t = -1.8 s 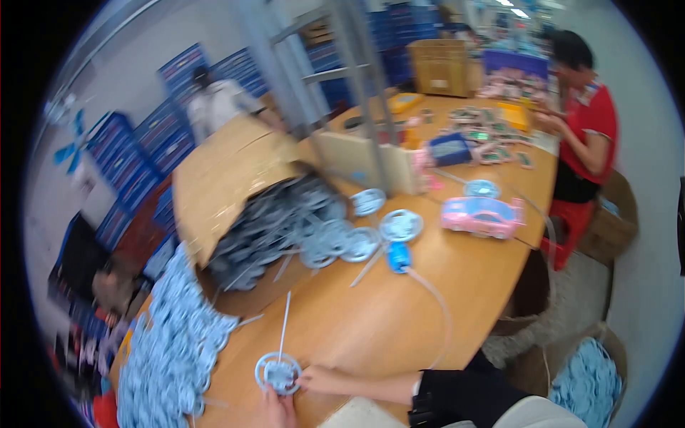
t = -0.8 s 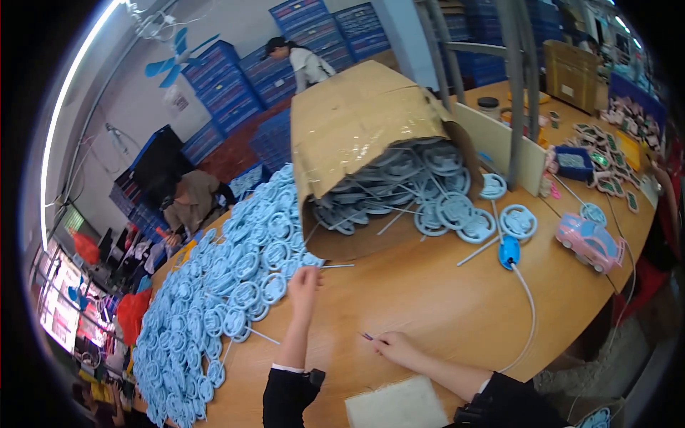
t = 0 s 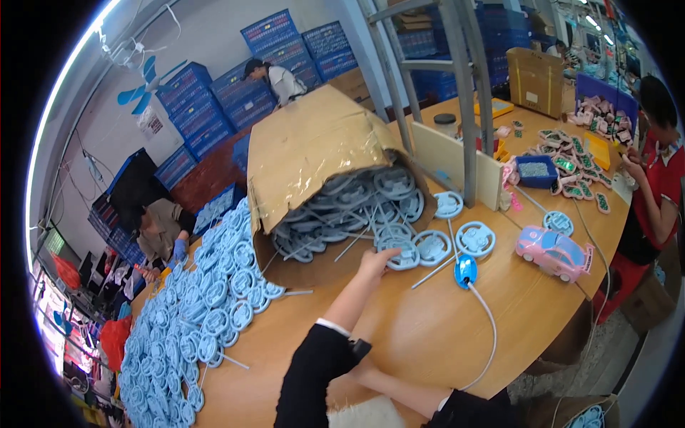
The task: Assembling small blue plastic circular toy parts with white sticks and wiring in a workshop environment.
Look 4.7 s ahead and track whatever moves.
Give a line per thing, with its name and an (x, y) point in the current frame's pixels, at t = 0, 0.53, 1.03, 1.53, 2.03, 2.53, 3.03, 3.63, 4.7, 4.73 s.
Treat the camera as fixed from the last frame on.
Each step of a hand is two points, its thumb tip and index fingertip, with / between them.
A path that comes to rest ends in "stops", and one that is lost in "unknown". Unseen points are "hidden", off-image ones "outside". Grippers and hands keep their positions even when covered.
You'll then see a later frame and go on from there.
light blue steering-wheel toy remote with antenna: (399, 253) (297, 352) (318, 357) (318, 358) (318, 358) (320, 358) (320, 358) (327, 355) stops
left hand: (398, 254)/(394, 249) (284, 347)/(294, 341) (308, 350)/(318, 347) (309, 350)/(318, 350) (309, 350)/(319, 351) (309, 351)/(321, 352) (307, 353)/(320, 353) (300, 351)/(315, 346) stops
right hand: (337, 362)/(335, 350) (342, 360)/(347, 368) (338, 363)/(346, 374) (339, 364)/(347, 375) (338, 364)/(347, 375) (337, 365)/(346, 376) (337, 366)/(345, 376) (329, 366)/(337, 370) (330, 360)/(337, 364) (329, 359)/(337, 364)

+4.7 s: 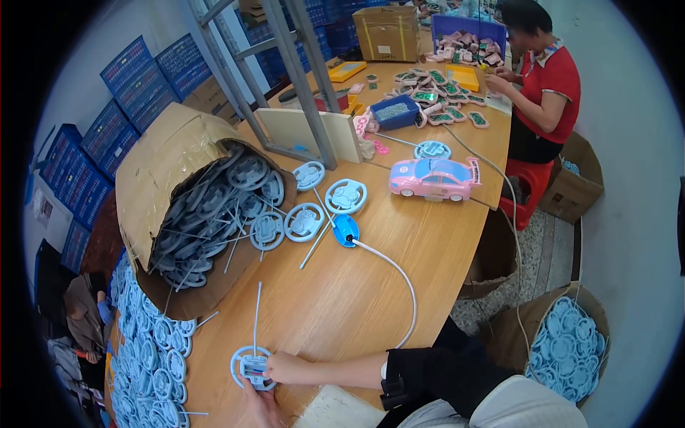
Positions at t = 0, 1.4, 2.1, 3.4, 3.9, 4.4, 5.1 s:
light blue steering-wheel toy remote with antenna: (254, 368) (255, 366) (145, 390) hidden hidden hidden hidden
light blue steering-wheel toy remote with antenna: (304, 221) (304, 221) (304, 221) (256, 314) (262, 377) (263, 365) (255, 370)
white cable with red and blue test probes: (261, 370) (263, 369) (276, 368) (275, 371) hidden hidden (270, 376)
left hand: (239, 378)/(250, 367) (240, 377)/(253, 369) (139, 399)/(143, 392) (235, 309)/(242, 304) (247, 369)/(249, 360) (286, 369)/(253, 349) (244, 371)/(253, 365)
right hand: (263, 375)/(274, 375) (264, 373)/(274, 373) (284, 371)/(293, 375) (278, 373)/(281, 373) (280, 361)/(290, 368) (280, 350)/(285, 358) (274, 374)/(286, 382)

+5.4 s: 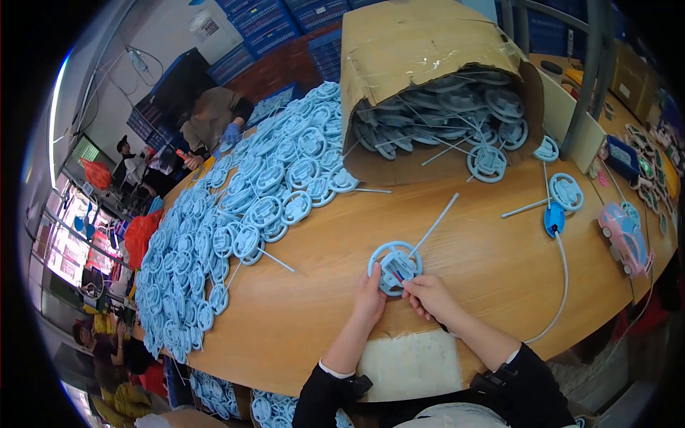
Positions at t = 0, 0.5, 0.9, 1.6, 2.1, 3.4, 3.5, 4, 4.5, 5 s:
white cable with red and blue test probes: (401, 279) (403, 276) (401, 279) (399, 278) (387, 278) (388, 271) stops
left hand: (375, 264)/(387, 263) (375, 263)/(387, 261) (374, 264)/(386, 261) (374, 265)/(385, 263) (364, 266)/(373, 258) (370, 261)/(384, 255) stops
right hand: (407, 282)/(409, 297) (407, 279)/(410, 294) (406, 281)/(409, 296) (404, 280)/(407, 295) (389, 277)/(391, 289) (388, 275)/(393, 281) (389, 273)/(393, 279) stops

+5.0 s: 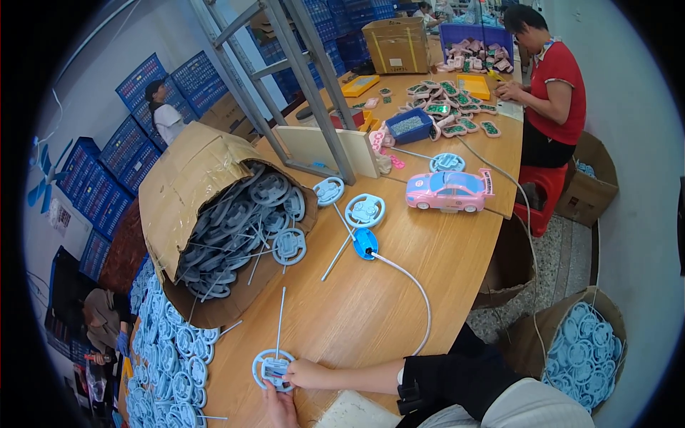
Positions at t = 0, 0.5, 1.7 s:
light blue steering-wheel toy remote with antenna: (276, 370) (275, 370) (165, 392)
white cable with red and blue test probes: (281, 376) (282, 378) (295, 367)
left hand: (264, 383)/(270, 372) (265, 384)/(272, 373) (162, 407)/(173, 404)
right hand: (282, 377)/(293, 383) (284, 378)/(292, 379) (299, 369)/(308, 375)

